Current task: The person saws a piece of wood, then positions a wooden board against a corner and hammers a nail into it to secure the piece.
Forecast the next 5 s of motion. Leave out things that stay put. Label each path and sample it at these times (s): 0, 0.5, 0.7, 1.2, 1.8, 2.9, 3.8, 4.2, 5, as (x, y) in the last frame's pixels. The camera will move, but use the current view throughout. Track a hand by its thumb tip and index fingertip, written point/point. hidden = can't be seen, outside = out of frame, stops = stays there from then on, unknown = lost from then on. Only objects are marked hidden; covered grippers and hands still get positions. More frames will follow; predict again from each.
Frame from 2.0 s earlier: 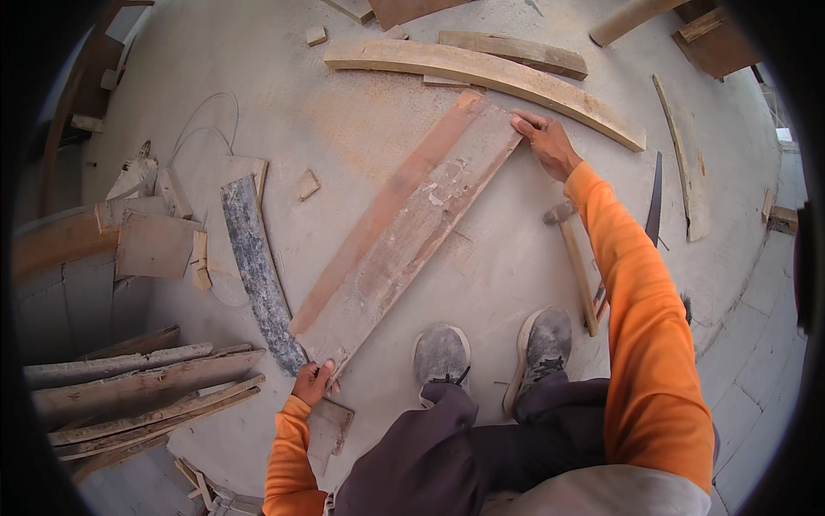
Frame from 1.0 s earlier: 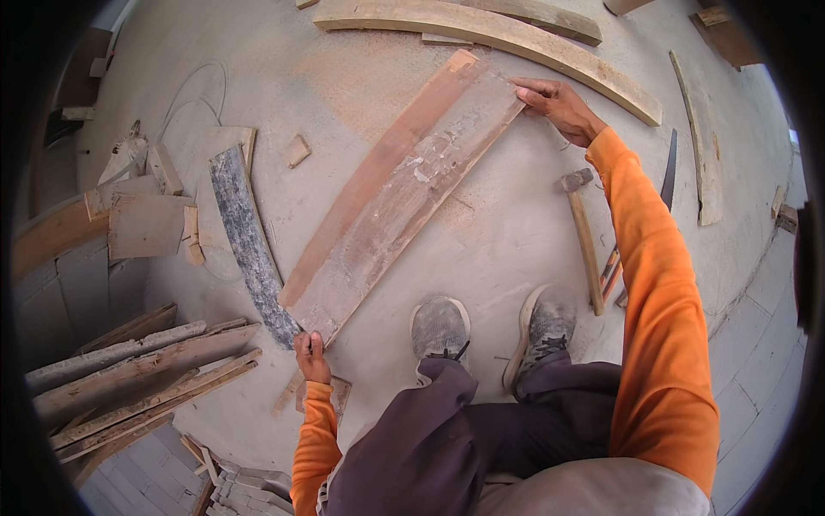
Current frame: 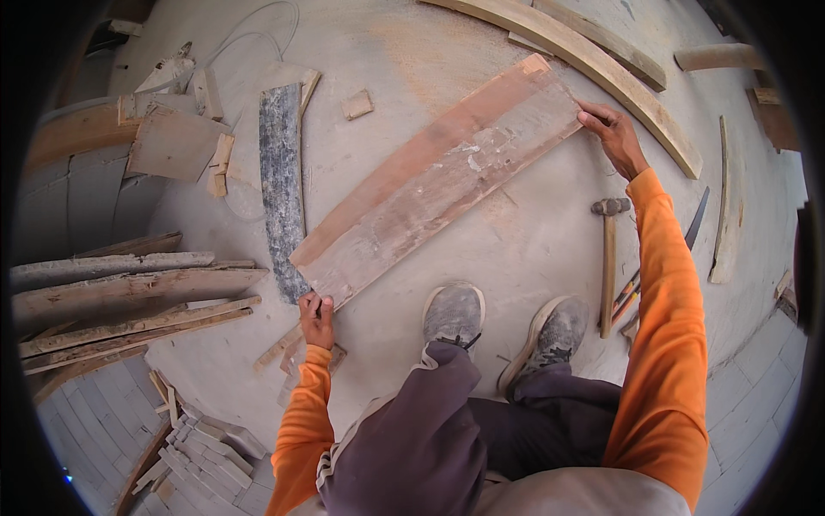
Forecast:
reddish-brown plywood board: (438, 174) (444, 176) (443, 177) (448, 174) (449, 173) (444, 149) (432, 168) (429, 166) (459, 185)
thin wooden strip: (432, 232) (424, 245) (412, 252) (411, 250) (412, 249) (424, 227) (439, 214) (437, 215) (457, 233)
left hand: (328, 299)/(325, 300) (331, 295)/(331, 300) (332, 294)/(333, 298) (335, 290)/(337, 292) (334, 291)/(336, 292) (355, 307)/(324, 287) (323, 278)/(316, 276) (319, 280)/(312, 275) (325, 279)/(309, 277)
right hand: (581, 114)/(576, 103) (587, 112)/(582, 101) (586, 111)/(581, 101) (594, 110)/(589, 101) (593, 111)/(587, 100) (609, 55)/(595, 50) (564, 100)/(562, 92) (566, 103)/(566, 105) (605, 165)/(604, 151)

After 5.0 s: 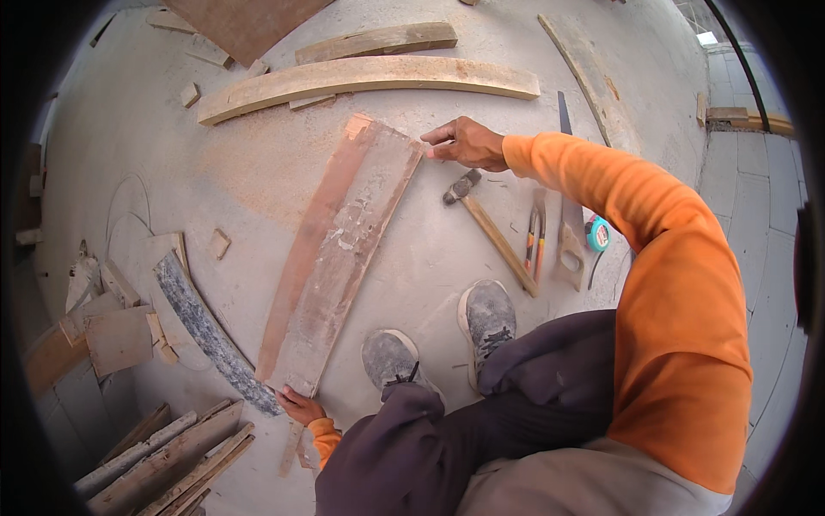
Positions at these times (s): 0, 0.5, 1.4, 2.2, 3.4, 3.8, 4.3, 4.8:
reddish-brown plywood board: (335, 249) (304, 259) (325, 250) stops
thin wooden strip: (355, 290) (336, 279) (347, 301) stops
wooden-handled hammer: (486, 224) (472, 214) (479, 217) (504, 215) (523, 239) stops
small metal nail: hidden hidden (461, 167) (467, 228) (488, 218) stops
left hand: (285, 385)/(275, 389) (275, 394)/(261, 398) (459, 178)/(461, 165) (458, 233)/(462, 227) (477, 220)/(476, 220) stops
right hand: (431, 154)/(426, 141) (478, 237)/(490, 226) (465, 175)/(464, 172) (514, 234)/(517, 230) (525, 266)/(528, 251) stops

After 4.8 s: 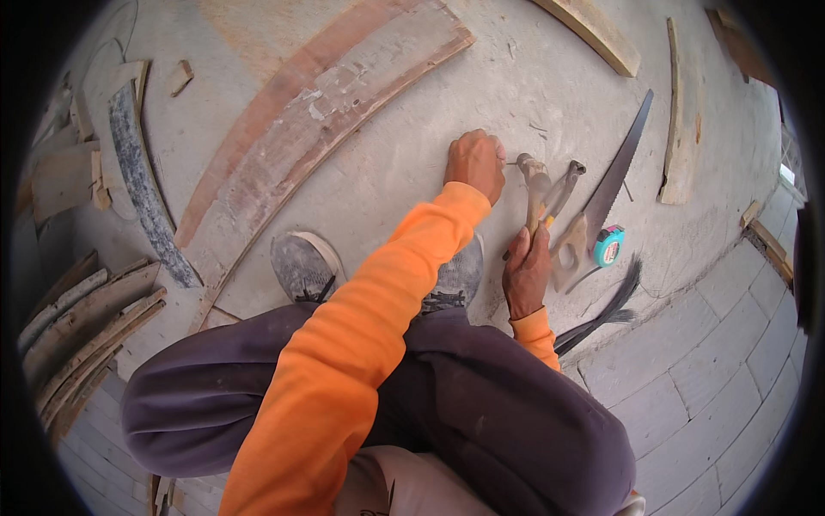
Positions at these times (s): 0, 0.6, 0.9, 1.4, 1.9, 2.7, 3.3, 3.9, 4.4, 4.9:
reddish-brown plywood board: (300, 116) (300, 116) (300, 116) (290, 107) (283, 99) (287, 114) (290, 119) (284, 120) (296, 119) (296, 119)
thin wooden strip: (286, 193) (286, 193) (286, 193) (401, 81) (324, 151) (306, 168) (302, 172) (384, 93) (289, 187) (289, 187)
wooden-handled hammer: (536, 206) (548, 212) (568, 188) (591, 168) (591, 168) (591, 168) (591, 168) (591, 168) (591, 168) (571, 185)
small metal nail: (511, 164) (478, 120) (457, 94) (412, 47) (448, 29) (444, 43) (444, 45) (416, 58) (426, 54) (438, 53)
left hand: (493, 157)/(497, 160) (495, 170)/(501, 166) (490, 164)/(495, 159) (401, 47)/(409, 39) (441, 28)/(449, 27) (430, 36)/(429, 38) (432, 38)/(430, 42) (405, 62)/(409, 57) (421, 58)/(421, 49) (433, 60)/(432, 54)
right hand: (520, 233)/(532, 220) (525, 242)/(538, 231) (557, 219)/(583, 208) (445, 46)/(452, 37) (445, 51)/(453, 43) (439, 56)/(455, 48) (439, 59)/(455, 55) (439, 56)/(452, 53) (527, 126)/(547, 118) (559, 212)/(571, 213)

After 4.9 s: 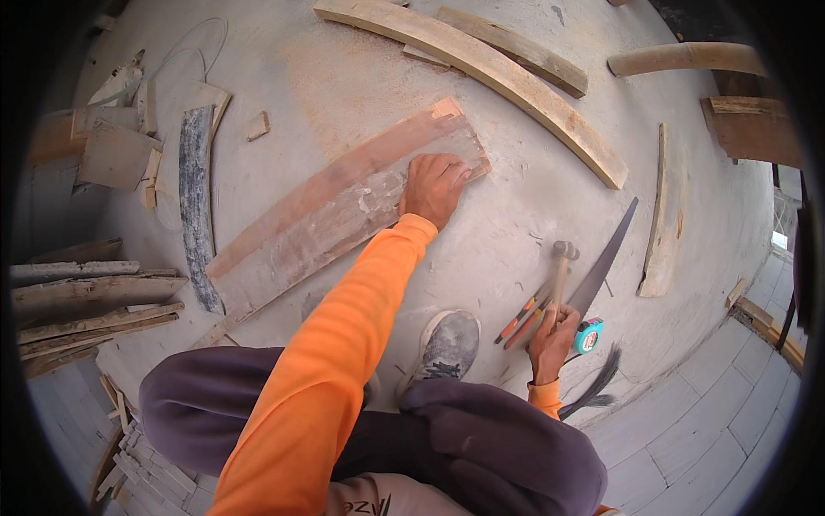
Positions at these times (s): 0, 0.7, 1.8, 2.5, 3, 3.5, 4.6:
wooden-handled hammer: (558, 284) (502, 196) (537, 197) (545, 194) (545, 194) (545, 194) (536, 199)
left hand: (465, 174)/(465, 169) (467, 175)/(468, 169) (464, 186)/(469, 171) (421, 207)/(430, 127) (420, 207)/(429, 126) stops
right hand: (547, 306)/(558, 307) (518, 242)/(525, 206) (532, 233)/(544, 209) (484, 182)/(479, 166) (482, 182)/(474, 166) (481, 181)/(474, 167) (532, 235)/(541, 235)

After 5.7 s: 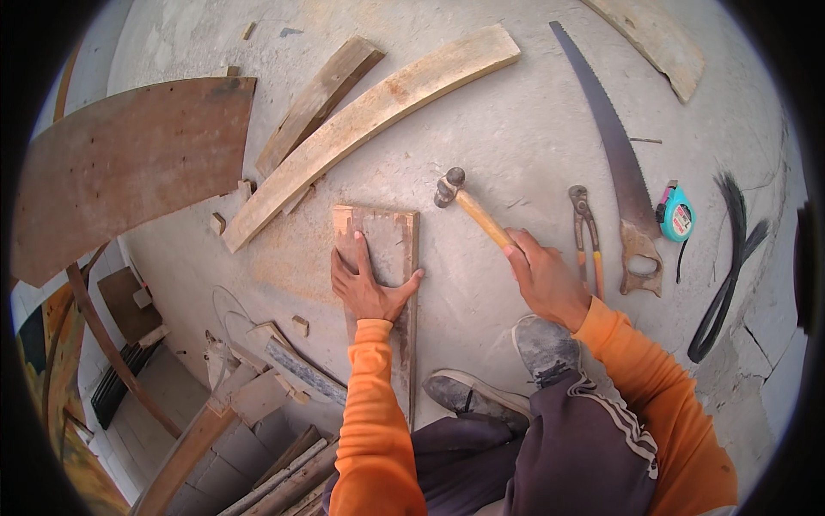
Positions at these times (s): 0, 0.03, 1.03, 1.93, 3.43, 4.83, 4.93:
wooden-handled hammer: (481, 217) (480, 217) (474, 216) (452, 238) (471, 207) (461, 205) (450, 235)
left hand: (418, 274)/(356, 234) (418, 274)/(357, 233) (416, 277)/(357, 234) (428, 259)/(368, 218) stops
right hand: (510, 251)/(509, 236) (510, 251)/(510, 235) (505, 250)/(505, 234) (496, 274)/(471, 245) (491, 268)/(479, 236) (489, 261)/(475, 232) (487, 257)/(468, 233)

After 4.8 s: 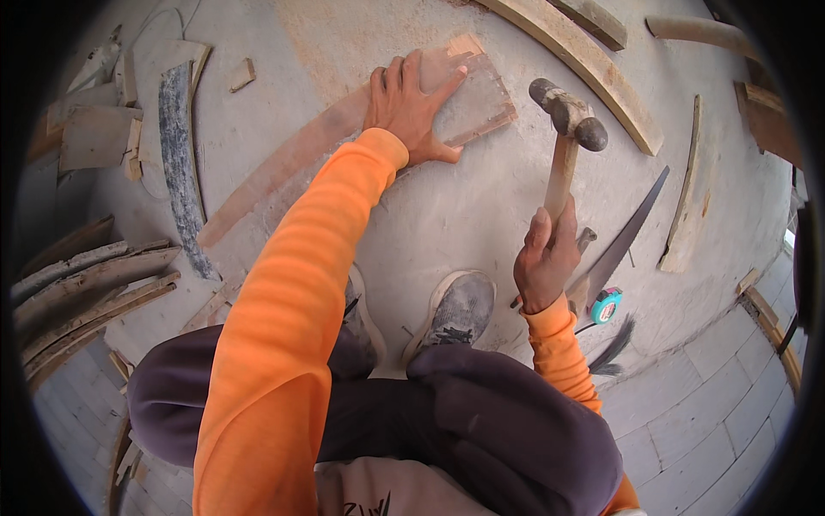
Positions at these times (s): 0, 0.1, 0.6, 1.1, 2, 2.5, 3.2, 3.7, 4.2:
wooden-handled hammer: (562, 165) (515, 164) (606, 203) (623, 228) (623, 228) (623, 228) (627, 221) (642, 218) (414, 208)
small metal nail: hidden hidden (555, 194) (555, 194) (474, 234) (486, 230) (382, 169) (394, 171) (398, 169)
left hand: (449, 148)/(466, 73) (452, 149)/(467, 74) (440, 145)/(456, 69) (483, 132)/(494, 61) (481, 240)/(480, 233) (485, 240)/(485, 231) (364, 180)/(365, 175) (372, 180)/(375, 178) (374, 183)/(377, 177)
right hand: (532, 214)/(551, 188) (526, 208)/(539, 181) (587, 232)/(609, 217) (578, 224)/(581, 219) (568, 201)/(571, 198) (544, 199)/(548, 198) (617, 231)/(639, 238) (626, 244)/(624, 243) (452, 254)/(442, 214)

